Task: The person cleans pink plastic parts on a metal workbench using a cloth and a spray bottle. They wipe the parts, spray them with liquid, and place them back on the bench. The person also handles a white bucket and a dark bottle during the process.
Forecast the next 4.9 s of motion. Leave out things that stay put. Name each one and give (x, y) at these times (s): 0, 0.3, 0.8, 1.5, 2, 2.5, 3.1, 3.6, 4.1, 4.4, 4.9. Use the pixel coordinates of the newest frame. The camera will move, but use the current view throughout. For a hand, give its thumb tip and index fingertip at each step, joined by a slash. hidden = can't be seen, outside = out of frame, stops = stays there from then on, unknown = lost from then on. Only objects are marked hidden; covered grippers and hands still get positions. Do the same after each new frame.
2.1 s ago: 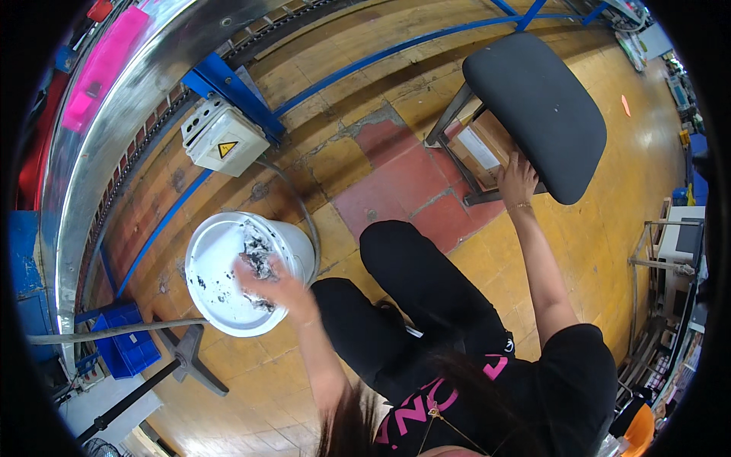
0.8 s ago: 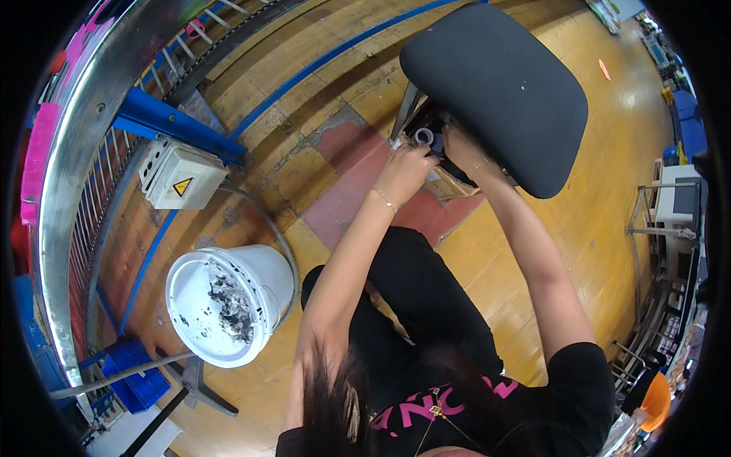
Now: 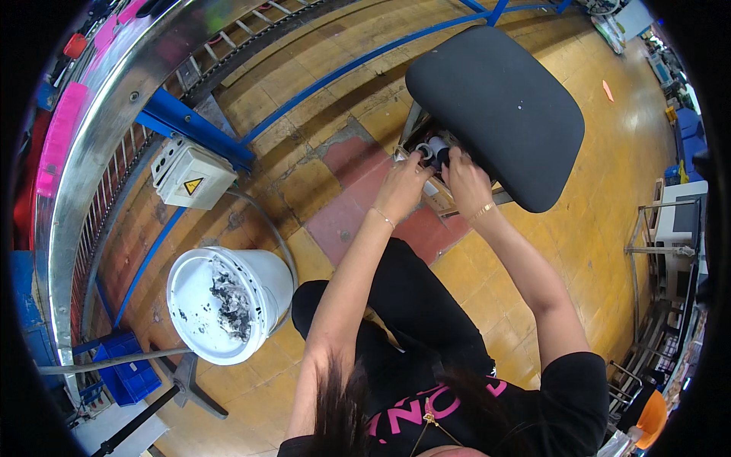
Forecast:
white plastic spray bottle: (437, 146) (453, 160) (368, 225) hidden hidden hidden (34, 162) (74, 107) (98, 94) (98, 87) (95, 86)
black spray cap with dip tube: (445, 158) (471, 177) (355, 202) hidden hidden hidden hidden hidden (45, 275) (53, 283) (59, 280)
left hand: (421, 180)/(431, 170) (431, 188)/(428, 155) (407, 255)/(328, 184) unknown
right hand: (447, 166)/(454, 148) (467, 186)/(478, 165) (369, 296)/(342, 185) unknown

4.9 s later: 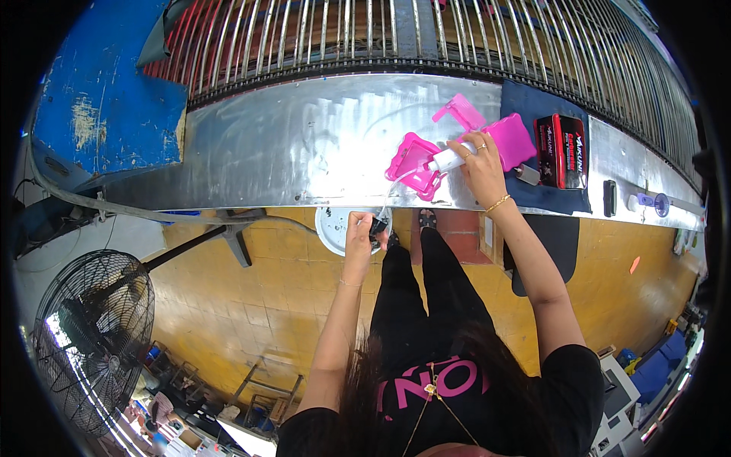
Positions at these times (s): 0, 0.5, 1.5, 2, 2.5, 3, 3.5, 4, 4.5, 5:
white plastic spray bottle: (451, 158) (450, 159) (446, 173) (442, 180) (407, 216) (419, 241) (409, 245) (408, 260) (412, 276) (419, 307)
black spray cap with dip tube: (376, 228) (376, 230) (362, 231) (358, 232) (382, 229) (392, 238) (387, 224) (387, 240) (391, 270) (404, 279)
left hand: (365, 214)/(372, 219) (364, 214)/(372, 218) (349, 214)/(362, 221) (346, 217)/(358, 224) (385, 221)/(375, 222) (401, 252)/(403, 224) (399, 244)/(384, 213) (405, 264)/(389, 216) (382, 260)/(309, 187) (415, 303)/(369, 221)
right hand: (468, 159)/(452, 144) (461, 164)/(450, 143) (451, 185)/(447, 155) (445, 193)/(442, 163) (428, 213)/(409, 198) (418, 260)/(408, 228) (399, 267)/(399, 231) (397, 281)/(395, 242) (403, 298)/(399, 254) (407, 322)/(397, 305)

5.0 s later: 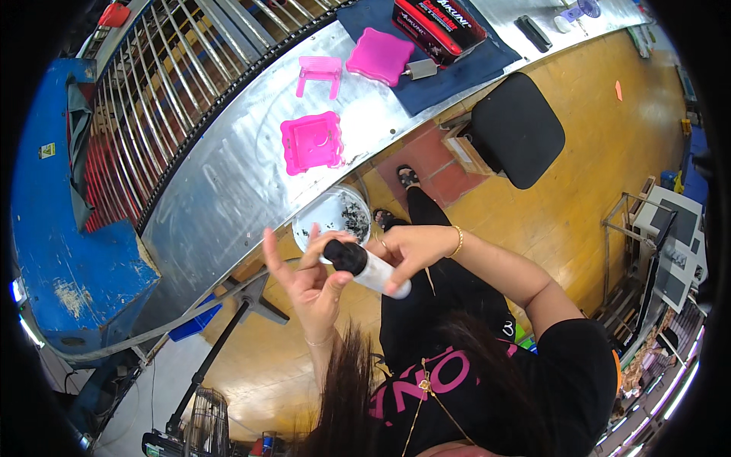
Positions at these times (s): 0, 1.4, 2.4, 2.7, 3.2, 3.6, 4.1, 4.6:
white plastic spray bottle: (380, 274) (473, 178) (481, 152) (477, 145) (473, 136) (468, 137) (466, 140) hidden
black spray cap with dip tube: (345, 257) (471, 183) (490, 160) (488, 151) (482, 136) (477, 136) (474, 139) hidden
left hand: (356, 275)/(265, 229) (442, 241)/(416, 228) (461, 161)/(453, 165) (461, 161)/(454, 166) (462, 163)/(458, 166) (459, 166)/(457, 167) (461, 169)/(458, 168) (468, 162)/(455, 155)
right hand: (387, 295)/(373, 282) (473, 185)/(469, 170) (478, 158)/(487, 155) (474, 148)/(484, 145) (466, 138)/(478, 142) (463, 138)/(473, 136) (463, 137)/(467, 138) (482, 181)/(483, 166)

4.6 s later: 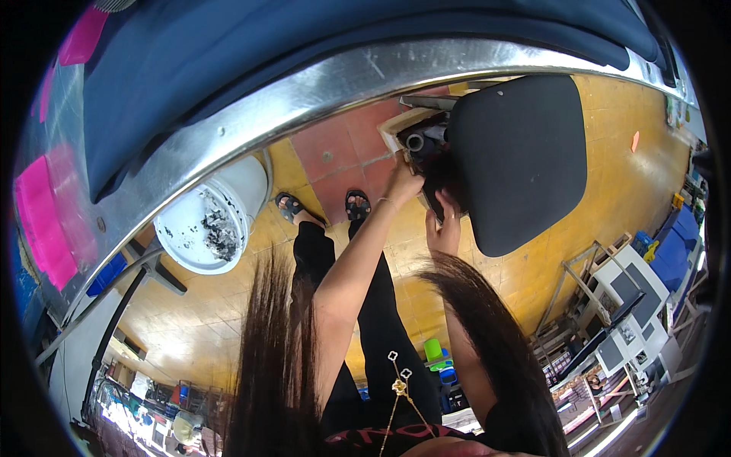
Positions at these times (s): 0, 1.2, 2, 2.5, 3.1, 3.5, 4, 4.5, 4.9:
stained black and white cloth: (219, 233) (219, 233) (212, 320) (150, 368) (72, 390) (60, 354) (98, 360) (120, 311) (127, 280)
pink square plastic tray part: (46, 222) (46, 222) (46, 222) (46, 222) (46, 222) (46, 222) (46, 222) (51, 213) (73, 198)
cardboard box with flap: (411, 149) (427, 156) (427, 156) (427, 156) (427, 156) (427, 156) (427, 156) hidden hidden
left hand: (420, 173)/(405, 153) (236, 245)/(223, 244) (228, 349)/(221, 345) (205, 397)/(197, 399) (149, 419)/(124, 380) (113, 402)/(98, 398) (119, 373)/(90, 354) (106, 259)/(40, 185) (102, 228)/(59, 149)
right hand: (430, 212)/(440, 191) (343, 292)/(342, 276) (227, 263)/(227, 263) (138, 330)/(145, 318) unknown

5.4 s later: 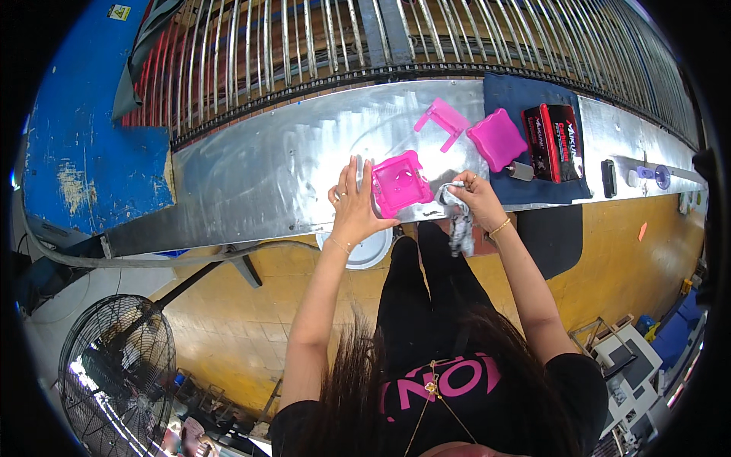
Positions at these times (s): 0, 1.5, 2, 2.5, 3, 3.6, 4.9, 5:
stained black and white cloth: (458, 219) (472, 212) (468, 214) (403, 216) (457, 201) hidden (432, 180) (429, 200)
pink square plastic tray part: (400, 184) (405, 195) (406, 194) (401, 190) (400, 189) (399, 193) (390, 230) (390, 230)
left hand: (396, 225)/(366, 162) (428, 229)/(394, 192) (432, 231)/(397, 192) (421, 227)/(381, 184) (412, 226)/(384, 180) (397, 224)/(399, 165) (356, 188)/(381, 164) (359, 189)/(387, 167)
right hand: (449, 188)/(453, 188) (423, 196)/(417, 183) (415, 193)/(410, 183) (413, 208)/(407, 201) (417, 216)/(408, 211) (419, 184)/(416, 182) (424, 237)/(412, 231) (425, 246)/(414, 243)

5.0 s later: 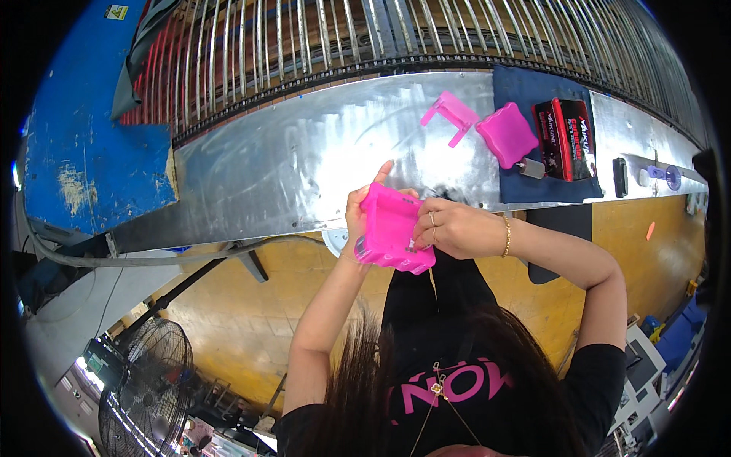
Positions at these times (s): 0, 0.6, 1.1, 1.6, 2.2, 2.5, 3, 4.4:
stained black and white cloth: (436, 198) (438, 187) (436, 224) (433, 273) (454, 207) (450, 202) (434, 166) (447, 274)
pink square plastic tray part: (395, 228) (399, 248) (400, 238) (396, 232) (397, 240) (394, 239) (398, 248) (412, 248)
left hand: (363, 186)/(393, 162) (390, 199)/(430, 200) (368, 203)/(385, 160) (375, 215)/(367, 158) (357, 198)/(393, 172) (354, 196)/(396, 173) (372, 197)/(405, 191) (430, 265)/(413, 202)
right hand: (431, 246)/(420, 242) (441, 244)/(420, 233) (436, 230)/(424, 219) (419, 259)/(400, 252) (418, 260)/(388, 255) (412, 259)/(386, 252) (416, 232)/(416, 225) (424, 250)/(411, 252)

